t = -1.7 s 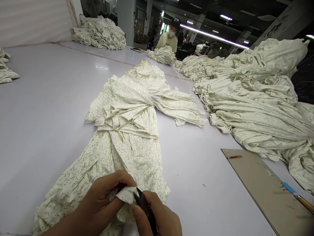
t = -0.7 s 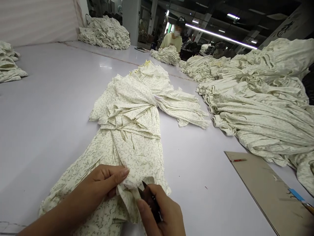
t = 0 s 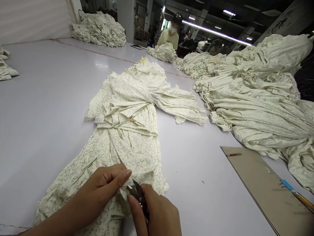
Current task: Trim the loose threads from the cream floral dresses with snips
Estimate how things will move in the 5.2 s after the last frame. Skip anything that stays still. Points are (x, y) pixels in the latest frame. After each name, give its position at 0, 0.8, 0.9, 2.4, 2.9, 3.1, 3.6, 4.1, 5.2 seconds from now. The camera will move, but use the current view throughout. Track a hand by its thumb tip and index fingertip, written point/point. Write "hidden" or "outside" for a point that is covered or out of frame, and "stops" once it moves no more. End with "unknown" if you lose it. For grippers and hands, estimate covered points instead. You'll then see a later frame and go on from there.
black thread snips: (140, 198) (178, 193) (180, 194) (149, 220) (148, 217) (149, 219) (163, 215) (150, 207) (147, 204)
left hand: (132, 169)/(117, 192) (133, 168)/(134, 187) (146, 171)/(143, 183) (124, 207)/(136, 197) (128, 206)/(136, 199) (126, 207)/(136, 197) (142, 184)/(125, 204) (141, 184)/(129, 205) (139, 181)/(128, 196)
right hand: (132, 195)/(134, 198) (168, 186)/(166, 195) (170, 186)/(169, 196) (138, 221)/(138, 215) (138, 211)/(136, 218) (133, 217)/(137, 216) (151, 206)/(151, 210) (141, 205)/(142, 206) (139, 201)/(137, 199)

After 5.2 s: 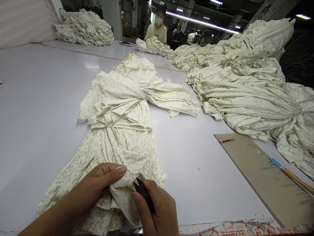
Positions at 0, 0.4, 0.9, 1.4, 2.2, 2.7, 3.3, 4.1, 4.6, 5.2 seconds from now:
black thread snips: (144, 194) (139, 191) (141, 192) (141, 193) (156, 173) (176, 166) (158, 174) (150, 169) (145, 186) (153, 200)
left hand: (133, 173)/(124, 188) (135, 174)/(123, 186) (133, 175)/(118, 186) (133, 173)/(120, 184) (131, 201)/(126, 211) (123, 194)/(128, 187) (118, 168)/(117, 163) (108, 174)/(104, 173) (133, 177)/(129, 159) (122, 172)/(129, 161)
right hand: (136, 192)/(135, 191) (133, 191)/(134, 183) (136, 191)/(136, 186) (135, 191)/(136, 188) (147, 170)/(149, 179) (168, 159)/(167, 167) (149, 167)/(150, 170) (144, 166)/(141, 161) (134, 177)/(133, 188) (143, 193)/(139, 196)

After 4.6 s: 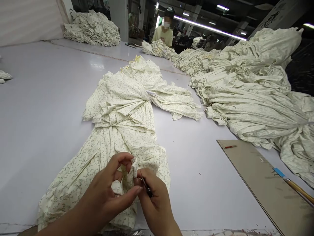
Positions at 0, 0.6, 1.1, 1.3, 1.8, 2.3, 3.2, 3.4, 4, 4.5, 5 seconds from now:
black thread snips: (147, 187) (155, 202) (144, 199) (141, 197) (143, 198) (140, 192) (145, 193) (144, 191) (136, 188) (153, 171) (155, 165)
left hand: (136, 178)/(132, 159) (125, 172)/(132, 162) (123, 180)/(134, 177) (124, 181)/(135, 178) (126, 180)/(136, 184) (123, 179)/(132, 173) (136, 169)/(124, 185) (137, 169)/(126, 187) (133, 172)/(125, 188) (116, 163)/(111, 185) (130, 205)/(140, 199)
right hand: (136, 178)/(135, 189) (144, 195)/(141, 198) (133, 196)/(133, 194) (132, 195)/(130, 194) (134, 194)/(131, 197) (134, 190)/(135, 189) (137, 189)/(138, 198) (138, 187)/(138, 198) (130, 186)/(132, 188) (152, 170)/(142, 183) (155, 165)/(146, 168)

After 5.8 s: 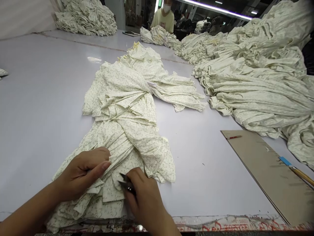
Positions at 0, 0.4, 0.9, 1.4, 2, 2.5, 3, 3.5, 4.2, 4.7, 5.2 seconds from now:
black thread snips: (128, 184) (150, 166) (153, 166) (152, 166) (151, 179) (134, 181) (135, 179) (134, 179) (149, 172) (140, 173) (136, 171)
left hand: (108, 159)/(90, 174) (135, 177)/(126, 177) (122, 174)/(117, 175) (127, 174)/(128, 176) (118, 165)/(126, 162) (117, 167)/(126, 162) (118, 167)/(125, 162) (118, 167)/(125, 162) (126, 155)/(118, 170) (126, 153)/(125, 168) (127, 155)/(121, 167)
right hand: (126, 191)/(123, 186) (141, 165)/(141, 172) (146, 165)/(143, 169) (143, 167)/(141, 172) (139, 176)/(142, 181) (126, 180)/(126, 189) (127, 178)/(127, 191) (127, 178)/(126, 190) (139, 168)/(141, 175) (132, 171)/(135, 179) (133, 169)/(132, 172)

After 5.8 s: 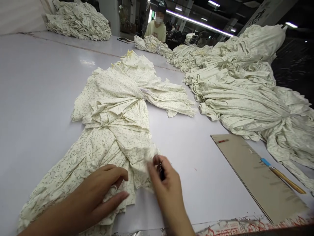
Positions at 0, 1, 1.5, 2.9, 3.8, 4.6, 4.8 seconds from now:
black thread snips: (160, 170) (149, 187) (161, 182) (138, 198) (154, 187) (149, 221) (145, 207)
left hand: (124, 191)/(124, 188) (108, 188)/(106, 188) (121, 171)/(108, 193) (122, 174)/(111, 196) (113, 181)/(113, 195) (122, 175)/(110, 197) (117, 179)/(118, 193)
right hand: (146, 165)/(145, 167) (142, 185)/(140, 184) (146, 179)/(149, 180) (128, 198)/(131, 203) (144, 181)/(144, 188) (130, 209)/(130, 215) (128, 203)/(136, 189)

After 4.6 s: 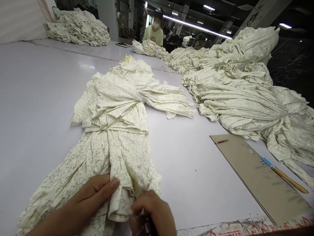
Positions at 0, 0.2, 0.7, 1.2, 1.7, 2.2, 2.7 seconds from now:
black thread snips: (148, 226) (144, 211) (149, 190) (150, 216) (158, 209) (157, 194) (133, 202)
left hand: (121, 179)/(109, 201) (116, 183)/(117, 197) (115, 187)/(118, 198) (120, 202)/(118, 217) (126, 206)/(118, 175) (121, 174)/(109, 201) (121, 172)/(104, 199)
right hand: (129, 214)/(129, 219) (127, 207)/(135, 192) (134, 188)/(137, 176) (131, 207)/(137, 195) (142, 199)/(142, 204) (143, 189)/(146, 190) (125, 203)/(129, 195)

